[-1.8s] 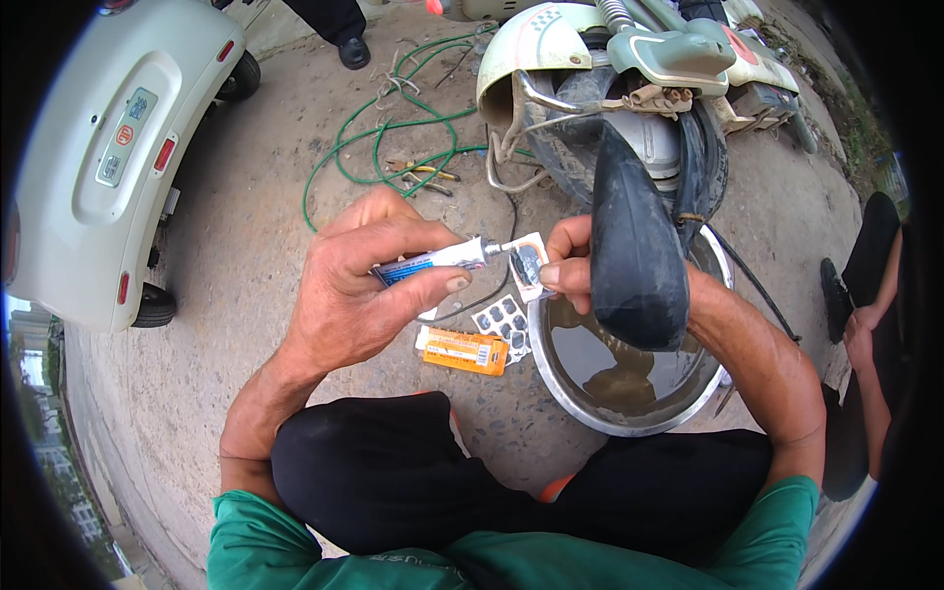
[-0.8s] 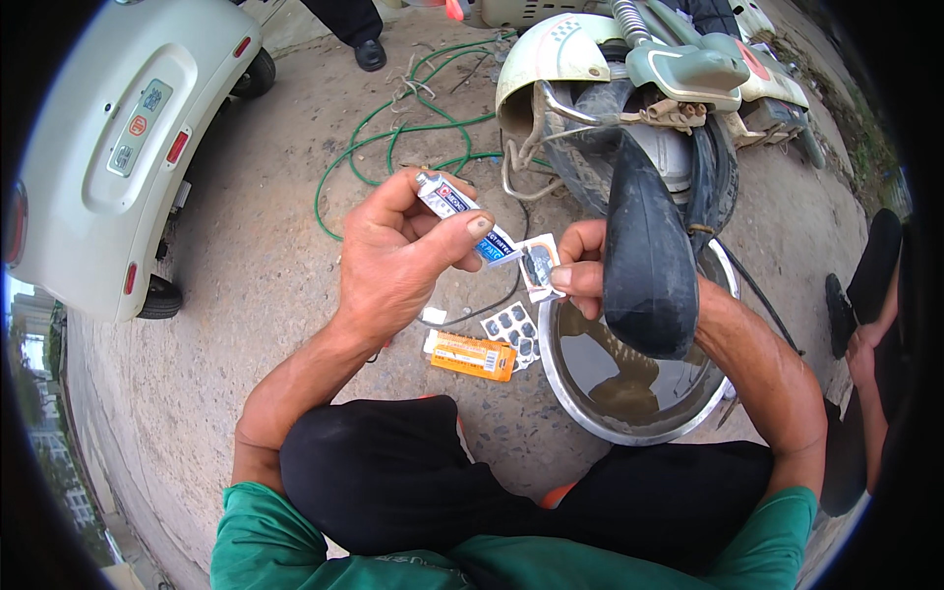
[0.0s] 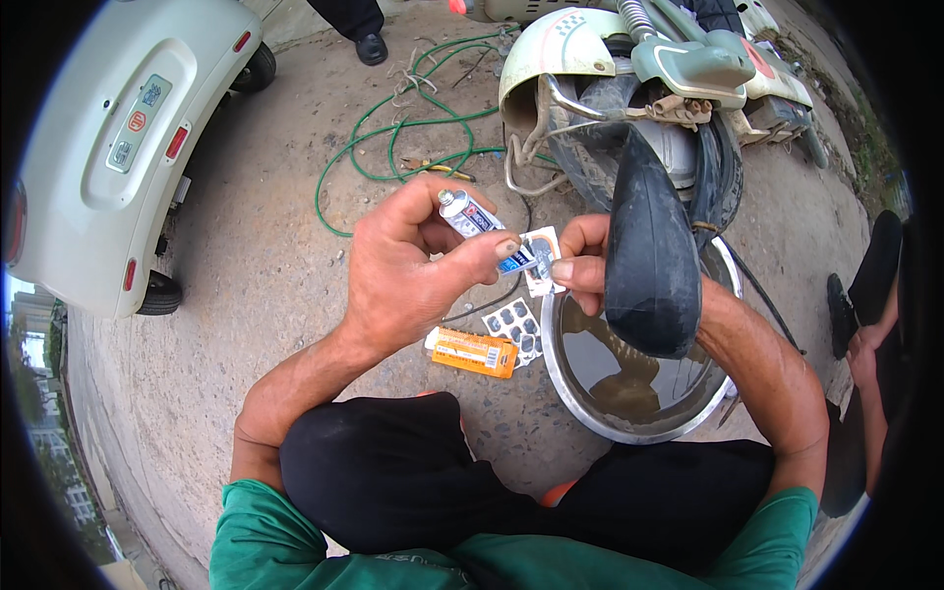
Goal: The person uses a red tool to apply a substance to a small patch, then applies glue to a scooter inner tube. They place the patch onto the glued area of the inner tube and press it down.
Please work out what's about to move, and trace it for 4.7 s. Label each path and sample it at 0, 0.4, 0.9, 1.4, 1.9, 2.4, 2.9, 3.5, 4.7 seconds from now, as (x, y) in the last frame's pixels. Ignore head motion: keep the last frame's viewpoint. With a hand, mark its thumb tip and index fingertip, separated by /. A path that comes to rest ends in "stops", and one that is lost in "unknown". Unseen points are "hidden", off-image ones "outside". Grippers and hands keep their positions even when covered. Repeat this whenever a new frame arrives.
blue and silver glue tube: (484, 230) (481, 231) (487, 234) (467, 219) (471, 217) (493, 254) (485, 220) (521, 253) (543, 275)
tire patch on white backing: (541, 260) (541, 261) (546, 268) (545, 274) (544, 274) (543, 272) (604, 259) (608, 197) (601, 207)
black rubber inner tube: (651, 258) (650, 259) (654, 262) (656, 264) (657, 262) (655, 264) (693, 255) (696, 194) (708, 242)
left hand: (506, 247)/(482, 213) (503, 246)/(478, 214) (509, 251)/(484, 213) (492, 234)/(469, 201) (488, 228)/(468, 193) (510, 280)/(498, 238) (493, 246)/(473, 231) (533, 290)/(510, 265) (563, 300)/(534, 287)
right hand: (548, 272)/(565, 281) (547, 272)/(564, 283) (551, 279)/(568, 288) (554, 283)/(572, 298) (554, 284)/(572, 298) (552, 281)/(568, 295) (612, 270)/(613, 275) (621, 213)/(612, 209) (615, 219)/(600, 223)

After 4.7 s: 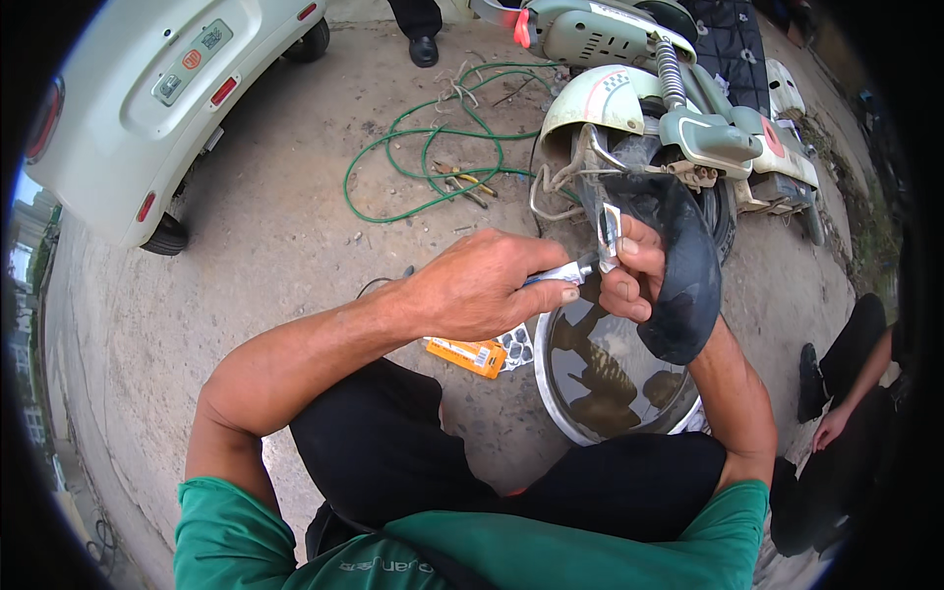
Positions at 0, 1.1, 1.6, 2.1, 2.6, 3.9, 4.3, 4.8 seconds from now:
blue and silver glue tube: (556, 276) (575, 261) (579, 200) (586, 200) hidden hidden hidden hidden
tire patch on white backing: (609, 233) (609, 208) (589, 244) (604, 240) (597, 234) (603, 230) stops
black rubber inner tube: (686, 273) (690, 270) (672, 274) (682, 257) (684, 247) (685, 240) stops
left hand: (570, 297)/(546, 285) (577, 282)/(577, 259) (585, 194)/(601, 205) (577, 189)/(573, 194) (576, 204)/(560, 206) (572, 224)/(570, 213) (571, 220)/(559, 213) (575, 212)/(562, 212)
right hand: (618, 244)/(607, 245) (613, 220)/(618, 234) (610, 259)/(584, 236) (612, 252)/(608, 240) (614, 249)/(606, 237) (623, 245)/(611, 233) stops

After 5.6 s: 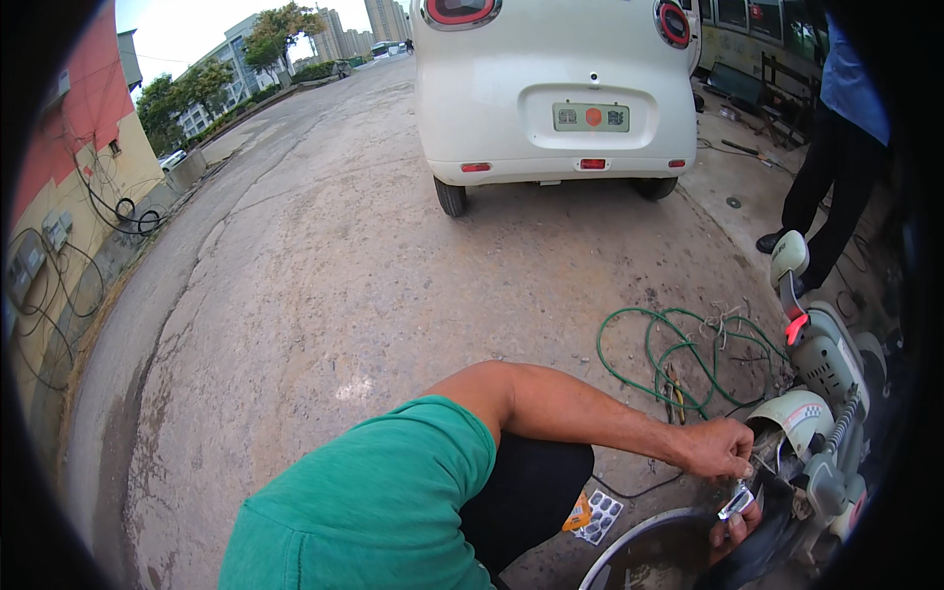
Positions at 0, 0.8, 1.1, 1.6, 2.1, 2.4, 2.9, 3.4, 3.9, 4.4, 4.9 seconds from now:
blue and silver glue tube: hidden hidden hidden hidden hidden hidden (790, 532) (628, 489) (600, 494) (597, 489) (591, 489)
tire patch on white backing: (736, 503) (735, 503) (731, 505) (737, 506) (726, 507) (722, 506) (706, 505) (707, 507) (696, 509) stops
black rubber inner tube: (767, 540) (767, 540) (764, 542) (767, 543) (758, 543) (745, 549) (724, 548) stops
left hand: (739, 478)/(734, 471) (732, 483)/(735, 479) (727, 485)/(732, 481) (732, 490)/(737, 479) (730, 486)/(722, 482) (727, 481)/(728, 478) (697, 432)/(701, 436) (591, 445)/(592, 447) (573, 463)/(573, 465) (568, 462)/(568, 462) (559, 466)/(562, 462)
right hand: (737, 519)/(735, 506) (735, 520)/(734, 507) (732, 518)/(730, 512) (736, 519)/(735, 510) (729, 520)/(727, 514) (721, 515)/(718, 519) (702, 518)/(699, 515) (702, 523)/(696, 524) (692, 526)/(687, 529) stops

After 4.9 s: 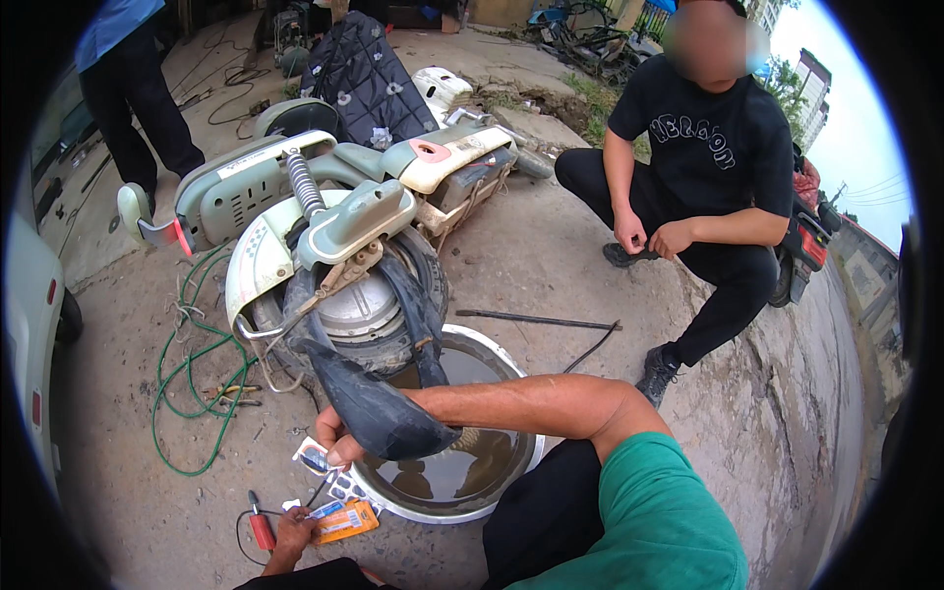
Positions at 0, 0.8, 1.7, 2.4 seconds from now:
tire patch on white backing: (314, 456) (314, 457) (304, 454) (296, 400)
black rubber inner tube: (375, 409) (375, 409) (371, 401) (386, 368)
left hand: (315, 519)/(311, 515) (302, 520)/(293, 511) (141, 380)/(145, 373) (159, 310)/(167, 305)
right hand: (333, 463)/(342, 460) (333, 464)/(344, 460) (321, 460)/(338, 462) (304, 406)/(318, 413)

